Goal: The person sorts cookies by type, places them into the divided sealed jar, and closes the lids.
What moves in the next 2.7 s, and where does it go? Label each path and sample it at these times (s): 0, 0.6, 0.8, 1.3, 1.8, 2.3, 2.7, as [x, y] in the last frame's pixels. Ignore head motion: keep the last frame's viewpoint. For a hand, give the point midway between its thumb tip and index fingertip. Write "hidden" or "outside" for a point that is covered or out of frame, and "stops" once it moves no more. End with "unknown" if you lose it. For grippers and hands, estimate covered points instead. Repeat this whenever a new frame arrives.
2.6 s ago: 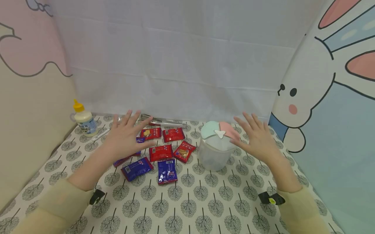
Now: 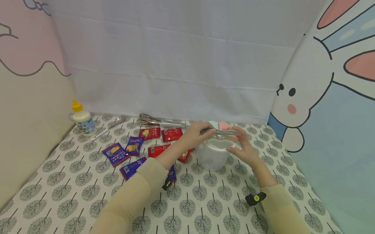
red cookie packet: [185, 155] [185, 155] [185, 155] [184, 151] [184, 149] [186, 138] [191, 122]
left hand: [214, 132] [208, 133] [199, 135] [186, 148] [185, 147] [188, 136] [191, 119]

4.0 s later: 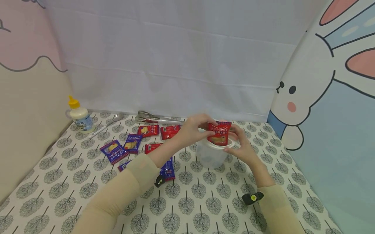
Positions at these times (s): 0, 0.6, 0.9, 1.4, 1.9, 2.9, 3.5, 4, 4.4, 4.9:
red cookie packet: [219, 134] [216, 149] [212, 156] stops
red cookie packet: [152, 149] [152, 149] [152, 149] [152, 149] [158, 150] [167, 141] [182, 132] [206, 125] [221, 128] [222, 132]
left hand: [215, 130] [211, 151] [198, 147] [167, 142] [163, 147] [173, 140] [187, 126] [209, 120] [223, 124] [222, 132]

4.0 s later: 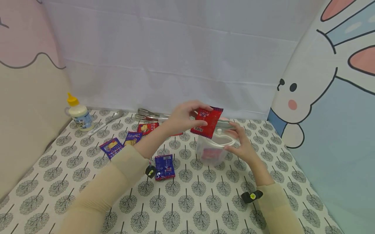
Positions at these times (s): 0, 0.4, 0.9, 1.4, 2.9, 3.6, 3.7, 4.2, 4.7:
red cookie packet: [207, 122] [222, 124] [222, 129] [221, 138] [213, 152] stops
red cookie packet: [176, 134] [176, 134] [176, 134] [176, 134] [176, 134] [174, 130] [174, 130] [176, 133] [177, 126]
left hand: [209, 117] [223, 121] [222, 130] [219, 143] [183, 129] [174, 129] [175, 129] [178, 134] [179, 126]

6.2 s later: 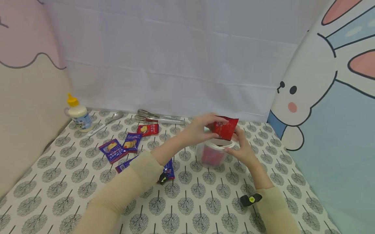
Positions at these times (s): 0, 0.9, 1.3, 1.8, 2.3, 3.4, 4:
red cookie packet: [225, 128] [222, 140] [218, 145] stops
red cookie packet: [148, 129] [148, 129] [148, 129] [148, 129] [148, 129] [154, 132] [164, 127]
purple cookie packet: [112, 150] [112, 150] [112, 150] [112, 150] hidden [108, 145] [109, 143]
left hand: [221, 129] [216, 147] [214, 147] [188, 133] [162, 125] [157, 129] [167, 123]

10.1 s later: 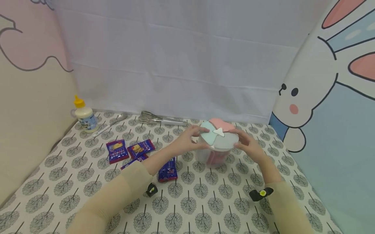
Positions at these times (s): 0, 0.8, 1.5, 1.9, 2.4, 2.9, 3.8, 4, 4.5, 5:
left hand: [208, 138] [203, 129] [204, 131] [206, 134] [206, 141] [209, 136] [206, 137] [208, 140] [208, 141] [209, 137]
right hand: [230, 137] [228, 129] [219, 140] [225, 138] [229, 139] [223, 140] [219, 140] [218, 141] [217, 143] [217, 139]

